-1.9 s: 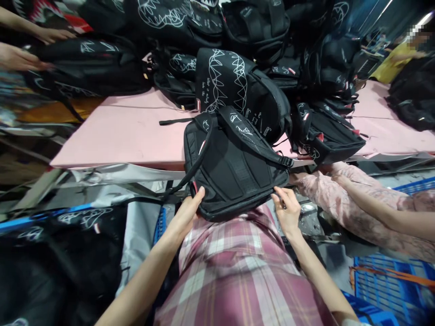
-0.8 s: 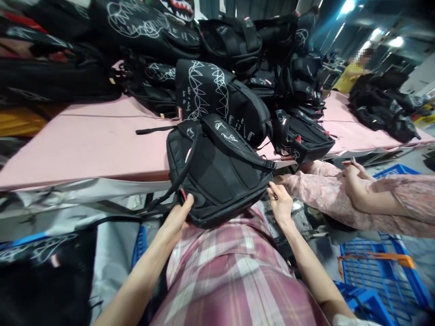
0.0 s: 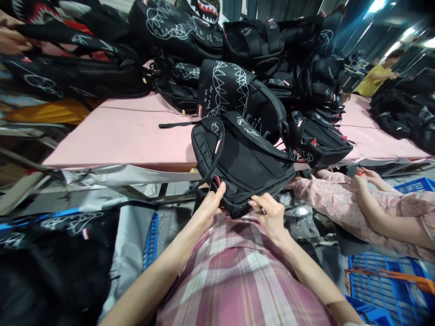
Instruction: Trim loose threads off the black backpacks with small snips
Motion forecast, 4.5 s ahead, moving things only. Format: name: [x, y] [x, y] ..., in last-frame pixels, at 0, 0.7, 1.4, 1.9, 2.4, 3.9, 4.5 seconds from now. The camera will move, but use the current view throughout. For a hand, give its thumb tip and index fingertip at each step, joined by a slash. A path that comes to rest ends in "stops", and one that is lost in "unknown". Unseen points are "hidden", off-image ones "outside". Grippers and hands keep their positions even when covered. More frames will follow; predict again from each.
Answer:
black backpack with white scribbles: [241, 163] [237, 168] [237, 165] [235, 164] [232, 167] [223, 170] [225, 165]
small thread snips: [260, 209] [260, 212] [292, 193] [281, 186] [287, 187] hidden [229, 152]
right hand: [254, 202]/[250, 199] [258, 206]/[252, 207] [291, 192]/[287, 189] [281, 188]/[284, 187] [289, 189]/[285, 188] [265, 195]/[262, 200] [222, 148]/[217, 152]

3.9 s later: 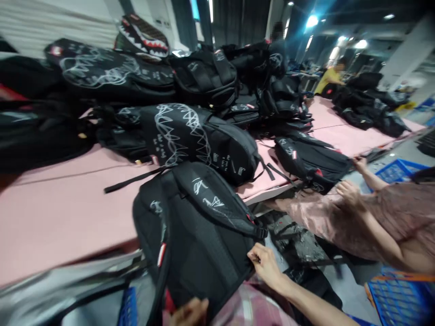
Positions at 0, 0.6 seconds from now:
right hand: [254, 255]/[251, 262] [185, 212]/[179, 218]

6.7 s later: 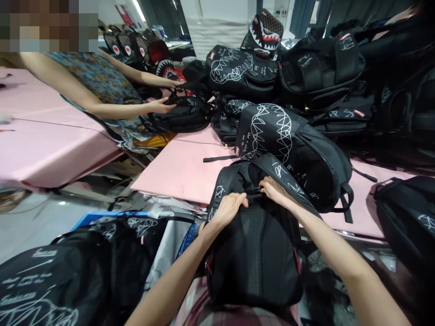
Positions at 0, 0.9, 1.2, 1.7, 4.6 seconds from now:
black backpack with white scribbles: [253, 234] [252, 234] [254, 235] [252, 229] [119, 247]
left hand: [245, 196]/[248, 205] [261, 281]/[264, 280] [261, 288]/[265, 286] [257, 274]/[260, 277] unknown
right hand: [262, 189]/[259, 189] [287, 253]/[282, 245] [289, 253]/[282, 248] [282, 239]/[279, 231] [278, 203]/[277, 204]

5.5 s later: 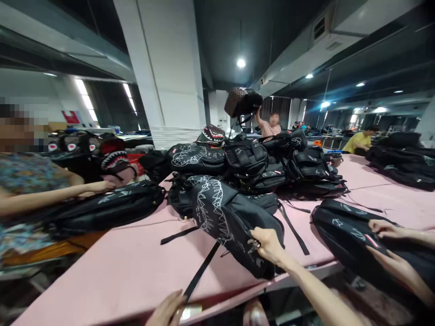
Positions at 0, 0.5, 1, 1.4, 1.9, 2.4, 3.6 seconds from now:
black backpack with white scribbles: [235, 222] [238, 297] [217, 305] [214, 324] [214, 320] [218, 308] [214, 315]
small thread snips: [254, 244] [297, 257] [224, 239] [271, 237] [255, 274] [247, 254] hidden
right hand: [254, 242]/[252, 244] [279, 255]/[283, 256] [226, 223]/[218, 226] [260, 236]/[260, 238] [257, 273]/[250, 269] [243, 256]/[248, 246] [242, 254]/[245, 254]

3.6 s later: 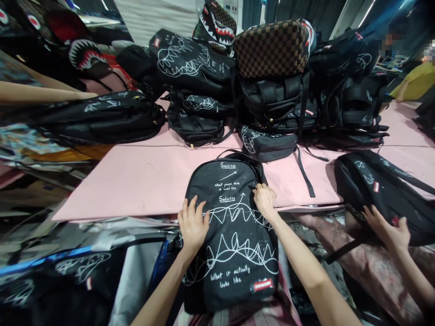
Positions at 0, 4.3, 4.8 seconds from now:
black backpack with white scribbles: [230, 234] [235, 223] [235, 223]
small thread snips: hidden [289, 186] [297, 203]
right hand: [255, 190]/[257, 190] [290, 186]/[287, 186] [293, 200]/[290, 202]

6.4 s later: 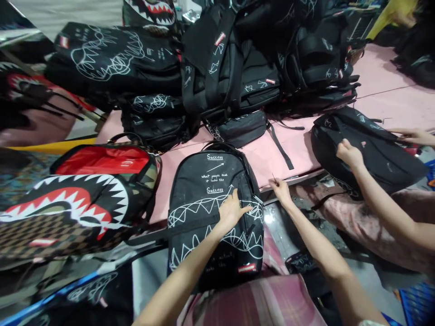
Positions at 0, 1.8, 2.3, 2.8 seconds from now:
black backpack with white scribbles: [214, 217] [212, 164] [204, 195] [192, 240]
small thread snips: [275, 180] hidden [262, 165] hidden
right hand: [269, 183]/[267, 183] [243, 168]/[241, 169] [265, 171]/[263, 165] unknown

